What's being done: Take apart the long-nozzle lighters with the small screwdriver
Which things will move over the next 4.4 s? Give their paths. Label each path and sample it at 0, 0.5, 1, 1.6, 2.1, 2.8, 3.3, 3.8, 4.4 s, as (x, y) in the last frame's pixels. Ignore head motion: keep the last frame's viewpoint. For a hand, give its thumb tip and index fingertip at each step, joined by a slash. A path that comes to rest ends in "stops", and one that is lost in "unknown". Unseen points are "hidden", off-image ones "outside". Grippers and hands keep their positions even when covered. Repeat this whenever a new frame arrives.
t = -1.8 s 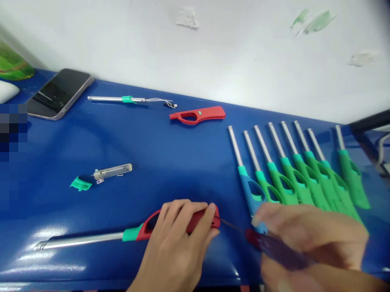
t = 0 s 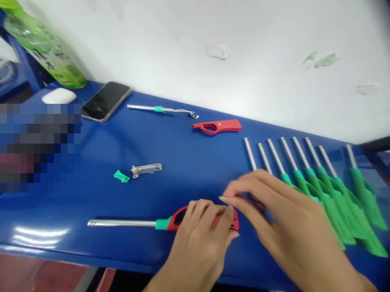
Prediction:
small screwdriver with red-purple handle: (258, 203) (194, 171) (246, 238) (284, 265) (278, 258) (251, 259) (250, 257) (253, 263) (256, 252)
red lighter body: (201, 219) (199, 221) (200, 223) (222, 242) (215, 236) (209, 233) (210, 235) (209, 241) (208, 236)
red lighter casing cover: hidden hidden hidden hidden hidden hidden hidden (211, 234) (222, 189)
metal nozzle tube with green collar and wires: (137, 223) (130, 227) (130, 227) (104, 269) (159, 248) (120, 234) (123, 231) (106, 244) (117, 240)
green plastic trigger: hidden hidden (192, 219) (212, 241) (204, 238) (194, 235) (196, 234) (196, 239) (195, 235)
left hand: (234, 226)/(234, 213) (232, 229)/(232, 218) (156, 232)/(173, 208) (159, 259)/(187, 245) (164, 246)/(170, 238) (170, 250)/(184, 242) (168, 245)/(185, 237) (167, 237)/(185, 228) (173, 240)/(189, 231)
right hand: (231, 193)/(225, 202) (160, 164)/(163, 169) (219, 233)/(214, 208) (258, 246)/(237, 227) (262, 243)/(237, 225) (243, 242)/(217, 222) (230, 240)/(221, 220) (236, 246)/(226, 222) (238, 236)/(222, 223)

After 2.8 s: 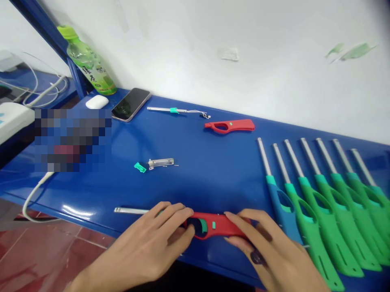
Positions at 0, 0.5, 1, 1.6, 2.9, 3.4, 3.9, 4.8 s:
small screwdriver with red-purple handle: (259, 256) (257, 253) (260, 259) (263, 248) (331, 275) (309, 281) (283, 288) (266, 253)
red lighter casing cover: hidden hidden (219, 226) (232, 185) stops
metal nozzle tube with green collar and wires: (140, 212) (143, 209) (130, 216) (138, 215) (147, 215) (148, 213) (148, 213) (156, 218)
clear plastic fuel tank: hidden hidden hidden (226, 222) (270, 222) (225, 247) (223, 238) (218, 199)
green plastic trigger: (203, 225) (204, 224) (204, 228) (203, 224) (184, 194) stops
small metal lever clip: hidden hidden hidden hidden hidden (210, 246) (202, 241) (177, 200)
left hand: (180, 233)/(193, 230) (179, 228)/(194, 225) (178, 222)/(195, 217) (183, 223)/(198, 220) (188, 218)/(211, 215) (192, 240)/(211, 249) (178, 232)/(199, 246) (156, 229)/(173, 221)
right hand: (252, 239)/(226, 217) (237, 232)/(230, 216) (244, 240)/(234, 217) (245, 229)/(230, 218) (290, 241)/(273, 218) unknown

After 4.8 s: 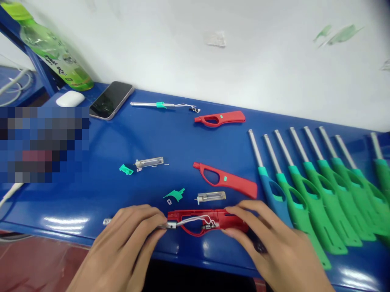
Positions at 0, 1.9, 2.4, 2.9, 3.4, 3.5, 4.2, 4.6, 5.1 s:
small screwdriver with red-purple handle: (260, 246) hidden (274, 249) hidden hidden hidden hidden hidden hidden
red lighter body: (207, 221) hidden (214, 216) (219, 153) (210, 151) (210, 151) (210, 152) (209, 152) (207, 151)
red lighter casing cover: (225, 179) (225, 179) (225, 179) (225, 179) (224, 177) (224, 176) (215, 150) (212, 150) (210, 149)
metal nozzle tube with green collar and wires: (146, 223) (148, 110) (152, 109) stops
left hand: (147, 235)/(165, 224) (169, 118)/(168, 106) (160, 163)/(176, 158) (192, 166)/(198, 166) (188, 166)/(191, 166) (187, 167)/(191, 167) (186, 154)/(185, 145) stops

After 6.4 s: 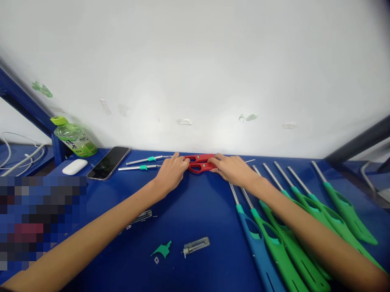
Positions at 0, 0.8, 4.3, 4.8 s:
small screwdriver with red-purple handle: hidden hidden (239, 264) (235, 251)
clear plastic fuel tank: (197, 245) (191, 234) (133, 207) (133, 207)
blue long-nozzle lighter: (255, 243) (255, 243) (184, 268) (183, 268)
right hand: (213, 174)/(212, 163) (261, 251)/(246, 235) (250, 263)/(236, 268) (237, 260)/(235, 277)

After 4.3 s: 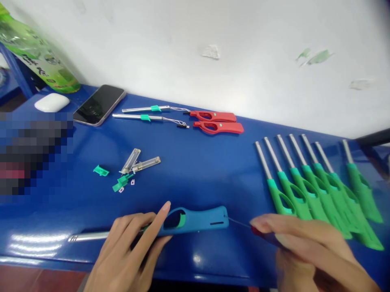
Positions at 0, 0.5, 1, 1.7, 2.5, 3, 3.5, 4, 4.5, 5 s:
small screwdriver with red-purple handle: (271, 237) (271, 225) (273, 227) (271, 221) (277, 230) (271, 226) (270, 228) (267, 229) (271, 225) (267, 219)
left hand: (158, 229)/(168, 205) (158, 230)/(171, 207) stops
right hand: (284, 236)/(271, 243) (271, 234)/(274, 254) (277, 229)/(275, 241) (268, 221)/(270, 229) (270, 228)/(274, 248) (282, 231)/(284, 238) unknown

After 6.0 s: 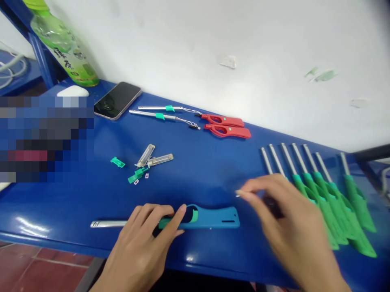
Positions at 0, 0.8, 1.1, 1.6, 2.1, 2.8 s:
small screwdriver with red-purple handle: (272, 207) (178, 164) (244, 223) hidden hidden (260, 256)
blue long-nozzle lighter: (202, 218) (197, 216) (203, 216) (217, 241) (232, 228) (221, 225)
left hand: (173, 222)/(186, 206) (171, 226)/(181, 206) (171, 229)/(181, 212) (198, 252)/(202, 229) (180, 220)/(195, 210) (181, 226)/(209, 218)
right hand: (249, 190)/(248, 193) (159, 160)/(164, 162) (209, 230)/(207, 201) (231, 258)/(241, 250) (253, 240)/(242, 217) (242, 235)/(228, 218)

